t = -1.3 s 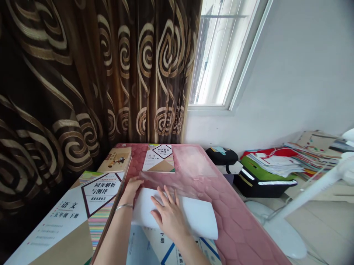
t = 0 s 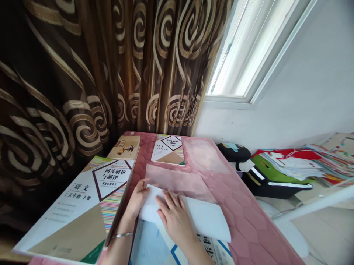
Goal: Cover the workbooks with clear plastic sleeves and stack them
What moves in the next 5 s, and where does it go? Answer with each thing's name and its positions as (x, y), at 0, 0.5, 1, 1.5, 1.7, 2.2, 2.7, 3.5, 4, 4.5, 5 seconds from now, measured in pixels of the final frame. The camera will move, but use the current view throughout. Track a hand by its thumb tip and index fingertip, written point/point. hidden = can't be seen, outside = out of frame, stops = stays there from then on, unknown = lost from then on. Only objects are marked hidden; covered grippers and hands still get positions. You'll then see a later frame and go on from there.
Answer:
left hand: (152, 189)/(152, 180) (151, 187)/(150, 183) (146, 189)/(146, 184) unknown
right hand: (159, 211)/(155, 198) (159, 210)/(156, 199) (167, 207)/(165, 197) (163, 211)/(161, 200) (161, 213)/(158, 202) (166, 211)/(165, 200) (172, 214)/(171, 202) (173, 215)/(171, 202) (172, 214)/(171, 202) (172, 214)/(171, 202) (175, 210)/(173, 200)

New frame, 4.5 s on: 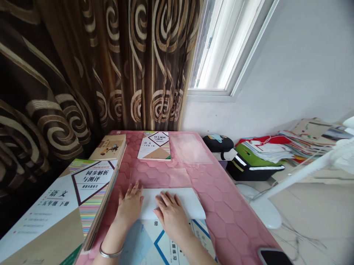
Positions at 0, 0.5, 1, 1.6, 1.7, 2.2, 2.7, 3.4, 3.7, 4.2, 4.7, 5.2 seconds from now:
blue and white math workbook: (165, 225) (164, 221) (165, 219) (166, 218) (166, 218) (167, 217) (166, 216) (168, 216) (163, 216) (163, 217) (163, 217) (164, 214)
clear plastic book sleeve: (160, 180) (160, 175) (161, 175) (162, 174) (162, 174) (161, 174) (161, 173) (165, 176) (162, 176) (162, 176) (160, 175) (160, 172)
left hand: (140, 197)/(144, 187) (154, 195)/(156, 184) (156, 194)/(156, 183) (162, 191)/(160, 182) (170, 190)/(167, 180) (185, 191)/(182, 179) (189, 191)/(187, 180) (145, 187)/(146, 182) (129, 190)/(133, 185) (128, 189)/(128, 187) (127, 188)/(130, 190) (127, 186)/(128, 189)
right hand: (156, 209)/(155, 198) (158, 204)/(157, 195) (169, 194)/(168, 191) (191, 187)/(190, 186) (192, 187)/(190, 186) (191, 187)/(189, 185) (192, 186)/(186, 184) (192, 186)/(189, 185) (191, 187)/(189, 186) (192, 187)/(190, 186) (192, 184)/(192, 184) (192, 182)/(193, 188)

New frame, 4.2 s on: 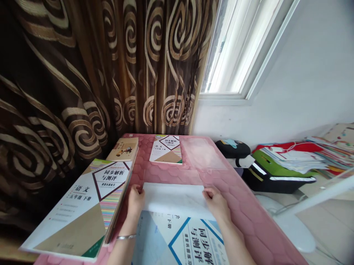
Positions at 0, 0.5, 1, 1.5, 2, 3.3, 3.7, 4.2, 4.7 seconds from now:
blue and white math workbook: (176, 220) (176, 220) (177, 217) (177, 217) (177, 215) stops

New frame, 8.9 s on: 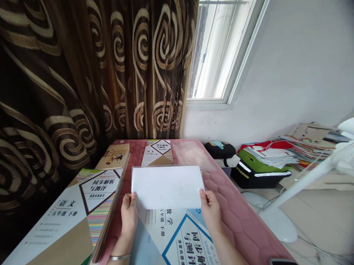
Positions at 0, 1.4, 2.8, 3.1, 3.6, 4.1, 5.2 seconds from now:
left hand: (135, 192)/(134, 201) (136, 192)/(134, 202) (136, 192)/(135, 200) (144, 197)/(139, 193) unknown
right hand: (200, 191)/(201, 199) (201, 190)/(201, 197) (197, 188)/(197, 191) (194, 179)/(193, 183) (190, 178)/(190, 179) (193, 184)/(195, 185) unknown

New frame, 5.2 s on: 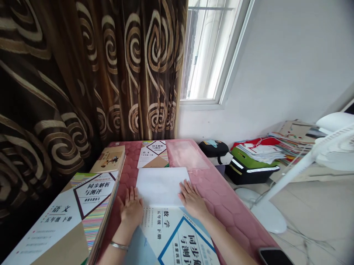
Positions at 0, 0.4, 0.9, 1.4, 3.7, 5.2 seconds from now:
blue and white math workbook: (165, 211) (163, 209) (165, 207) (165, 209) (166, 233) (166, 220)
clear plastic book sleeve: (163, 180) (161, 179) (162, 178) (160, 180) (165, 197) (166, 194)
left hand: (138, 199)/(136, 188) (166, 181)/(164, 172) (162, 180)/(161, 171) (142, 178)/(140, 171) (184, 263)/(181, 236) (159, 219)/(149, 205)

